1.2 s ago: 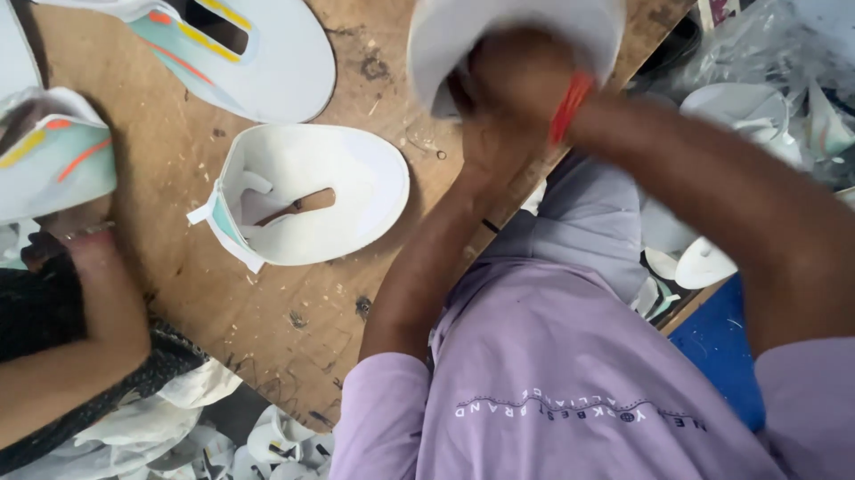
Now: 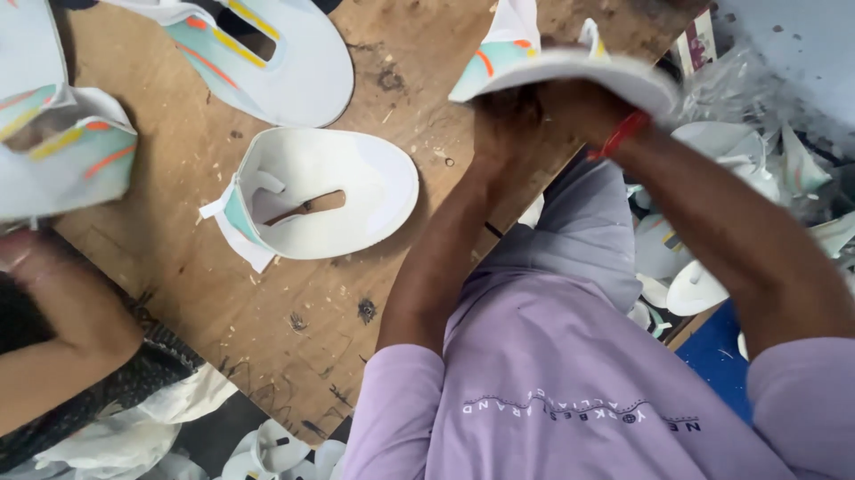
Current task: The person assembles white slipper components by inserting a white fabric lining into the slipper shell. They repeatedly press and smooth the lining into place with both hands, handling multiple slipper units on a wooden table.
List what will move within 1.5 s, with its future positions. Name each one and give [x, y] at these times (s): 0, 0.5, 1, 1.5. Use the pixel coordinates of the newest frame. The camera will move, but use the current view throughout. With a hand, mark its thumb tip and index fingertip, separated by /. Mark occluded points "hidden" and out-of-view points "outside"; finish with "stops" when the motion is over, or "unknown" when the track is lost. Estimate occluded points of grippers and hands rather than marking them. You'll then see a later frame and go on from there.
white slipper shell with orange and yellow stripes: [554, 64] [550, 67] [581, 51] [506, 65]
left hand: [538, 108]/[532, 74] [537, 113]/[531, 88] [540, 100]/[553, 80] [496, 105]/[496, 90]
right hand: [531, 78]/[525, 52] [536, 86]/[536, 72] [540, 97]/[529, 62] [532, 107]/[523, 64]

